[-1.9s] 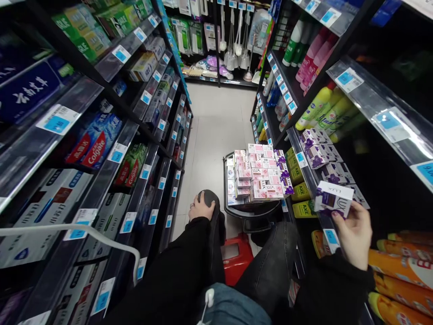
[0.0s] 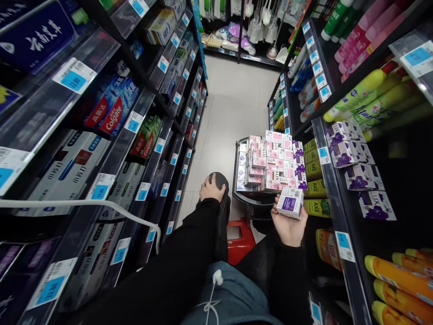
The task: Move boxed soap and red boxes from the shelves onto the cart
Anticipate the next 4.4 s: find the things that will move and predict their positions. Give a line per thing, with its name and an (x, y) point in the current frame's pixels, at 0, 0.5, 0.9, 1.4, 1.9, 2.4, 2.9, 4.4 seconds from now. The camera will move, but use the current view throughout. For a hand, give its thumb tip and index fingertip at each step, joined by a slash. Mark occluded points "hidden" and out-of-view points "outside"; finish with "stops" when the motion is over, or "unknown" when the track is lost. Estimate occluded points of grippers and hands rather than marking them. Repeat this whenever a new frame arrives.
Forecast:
purple and white Lux soap box: (290, 202) (296, 202) (294, 198) (275, 157) (269, 158) stops
purple and white Lux soap box: (359, 177) (359, 177) (359, 177) (359, 177) (359, 177) (359, 177) (359, 177) (331, 181)
right hand: (302, 204)/(288, 195) (305, 203)/(295, 196) (295, 201)/(290, 196) (278, 165)/(275, 148) (272, 166)/(269, 151) (271, 164)/(266, 149) (278, 160)/(280, 144) (354, 192)/(328, 174)

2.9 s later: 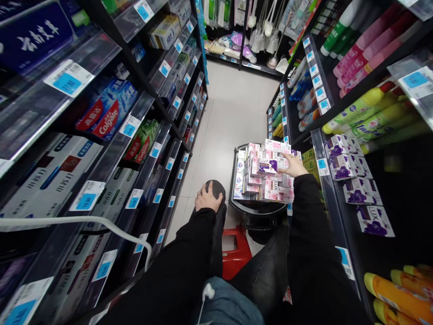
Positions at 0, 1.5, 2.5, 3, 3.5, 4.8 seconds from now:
purple and white Lux soap box: (357, 190) (333, 198) (285, 166) stops
purple and white Lux soap box: (375, 220) (375, 220) (375, 220) (375, 220) hidden (312, 172)
right hand: (278, 170)/(280, 154) (357, 211)/(330, 190) (287, 176)/(286, 161) (284, 177)/(283, 161) (361, 195)/(388, 203) (314, 181)/(319, 166)

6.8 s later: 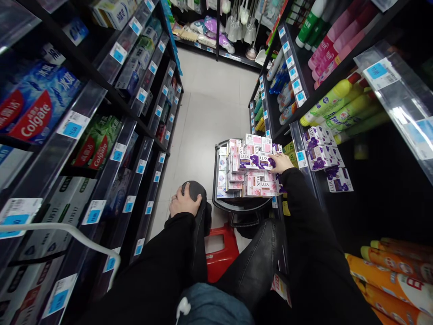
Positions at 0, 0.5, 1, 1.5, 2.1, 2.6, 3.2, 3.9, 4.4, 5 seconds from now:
purple and white Lux soap box: (319, 158) (319, 158) (319, 158) (319, 158) (319, 158) (319, 158) (318, 156) (320, 171) (321, 187) (269, 184)
right hand: (270, 172)/(269, 155) (250, 170)/(249, 154) (274, 172)/(272, 153) (270, 170)/(268, 156) (275, 172)/(274, 153) (282, 170)/(280, 160) (302, 155)/(308, 150) unknown

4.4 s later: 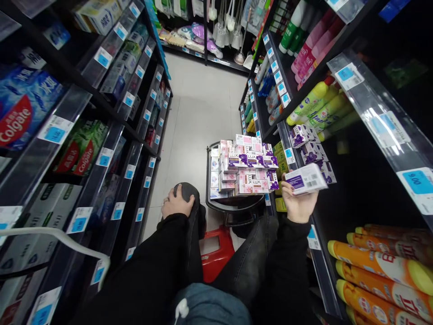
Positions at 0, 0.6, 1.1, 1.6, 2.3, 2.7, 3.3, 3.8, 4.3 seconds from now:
purple and white Lux soap box: (305, 179) (260, 181) (257, 175) stops
purple and white Lux soap box: (327, 173) (327, 173) (327, 173) (327, 173) (334, 182) (327, 197) (280, 178) (274, 175) (273, 176)
right hand: (312, 181)/(300, 171) (259, 188)/(263, 174) (257, 183)/(261, 169) (255, 181)/(263, 170) (331, 185)/(341, 182) (312, 189)/(316, 181) (289, 173)/(289, 170) (282, 175)/(284, 171) (278, 176)/(282, 173)

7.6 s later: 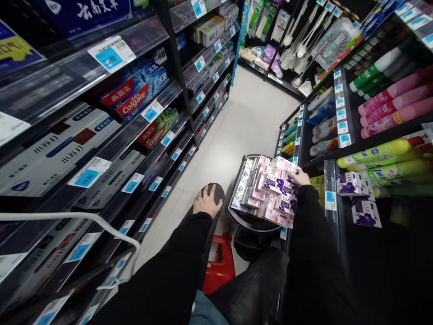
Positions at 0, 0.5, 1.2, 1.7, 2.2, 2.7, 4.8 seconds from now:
purple and white Lux soap box: (365, 213) (365, 213) (366, 210) (408, 266) (385, 214) (347, 180) (309, 182)
right hand: (288, 172)/(296, 171) (286, 171)/(296, 173) (361, 210)/(377, 217) (416, 246)/(399, 234) (428, 231)/(376, 194) (342, 186)/(349, 171) (324, 204)/(327, 207)

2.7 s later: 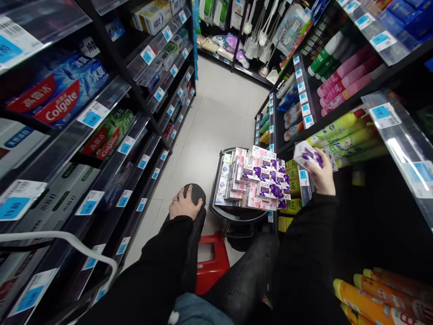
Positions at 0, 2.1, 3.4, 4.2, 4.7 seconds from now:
purple and white Lux soap box: (309, 157) (283, 166) stops
purple and white Lux soap box: (317, 160) (317, 160) (317, 160) (324, 165) (343, 194)
right hand: (306, 163)/(311, 149) (298, 184)/(301, 186) (283, 196)/(289, 196) (324, 166)/(334, 165) (335, 186)/(329, 176)

